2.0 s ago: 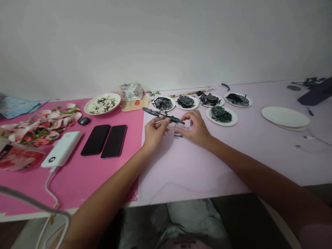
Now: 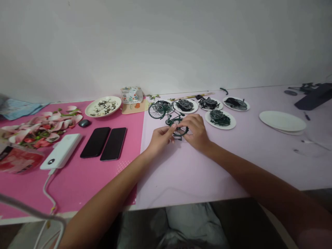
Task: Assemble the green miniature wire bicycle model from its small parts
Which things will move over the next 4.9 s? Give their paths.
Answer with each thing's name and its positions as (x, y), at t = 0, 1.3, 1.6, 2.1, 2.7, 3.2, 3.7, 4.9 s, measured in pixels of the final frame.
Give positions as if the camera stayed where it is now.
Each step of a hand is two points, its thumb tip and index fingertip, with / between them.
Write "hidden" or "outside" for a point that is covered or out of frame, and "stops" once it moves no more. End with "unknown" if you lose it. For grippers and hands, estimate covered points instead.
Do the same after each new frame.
green miniature bicycle model: (169, 118) (166, 117) (164, 115) (163, 114) stops
left hand: (179, 122)/(177, 135) (176, 124)/(171, 135) (175, 124)/(171, 132) (174, 122)/(169, 131) (170, 122)/(164, 135) (170, 122)/(160, 136) (170, 124)/(161, 136) (171, 124)/(163, 137)
right hand: (181, 127)/(177, 128) (179, 124)/(180, 125) (177, 126)/(182, 119) (179, 124)/(184, 118) (183, 130)/(178, 125) (192, 122)/(187, 118) (192, 122)/(188, 123) (199, 133)/(198, 133)

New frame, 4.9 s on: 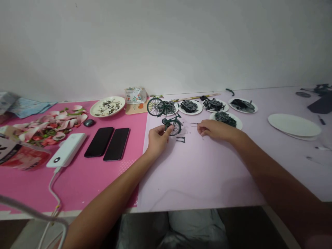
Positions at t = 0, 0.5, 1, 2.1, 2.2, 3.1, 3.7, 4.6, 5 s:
left hand: (174, 126)/(166, 138) (174, 126)/(166, 138) (175, 125)/(165, 138) (179, 127)/(173, 135) (179, 128)/(174, 134) (179, 129)/(176, 133) (179, 128)/(174, 137) (179, 127)/(175, 135) (179, 126)/(172, 136)
right hand: (203, 135)/(202, 135) (205, 135)/(203, 136) (199, 132)/(198, 134) (182, 129)/(182, 130) (182, 128)/(182, 129) (181, 129)/(181, 131) (181, 128)/(183, 133) (180, 128)/(180, 128) (182, 126)/(181, 128)

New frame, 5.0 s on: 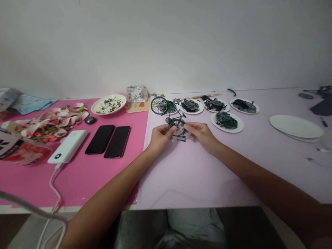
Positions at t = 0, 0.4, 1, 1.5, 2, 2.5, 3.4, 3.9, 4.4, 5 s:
green miniature bicycle model: (170, 116) (170, 115) (161, 111) (163, 112) (157, 107) (137, 100) (163, 111) (172, 115) stops
thin silver wire piece: hidden hidden (188, 132) (190, 132) (195, 122) (207, 110) (190, 126) (184, 126) stops
left hand: (180, 125)/(173, 135) (180, 126)/(173, 135) (172, 122)/(166, 133) (173, 123)/(167, 134) (168, 118)/(162, 131) (152, 109)/(147, 121) (172, 122)/(165, 135) (181, 127)/(173, 140) stops
right hand: (183, 126)/(182, 127) (183, 126)/(182, 126) (197, 114)/(196, 117) (190, 133)/(190, 134) (198, 122)/(196, 125) (211, 112)/(209, 114) (190, 123)/(190, 127) (184, 127)/(184, 130) stops

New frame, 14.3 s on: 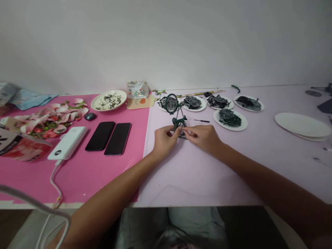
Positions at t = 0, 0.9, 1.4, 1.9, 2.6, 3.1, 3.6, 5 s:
right hand: (186, 131)/(182, 133) (186, 131)/(182, 130) (186, 131)/(183, 130) (185, 131)/(185, 131) (184, 135)/(186, 135) (184, 135)/(186, 134) (183, 139)/(186, 141) (185, 134)/(190, 138)

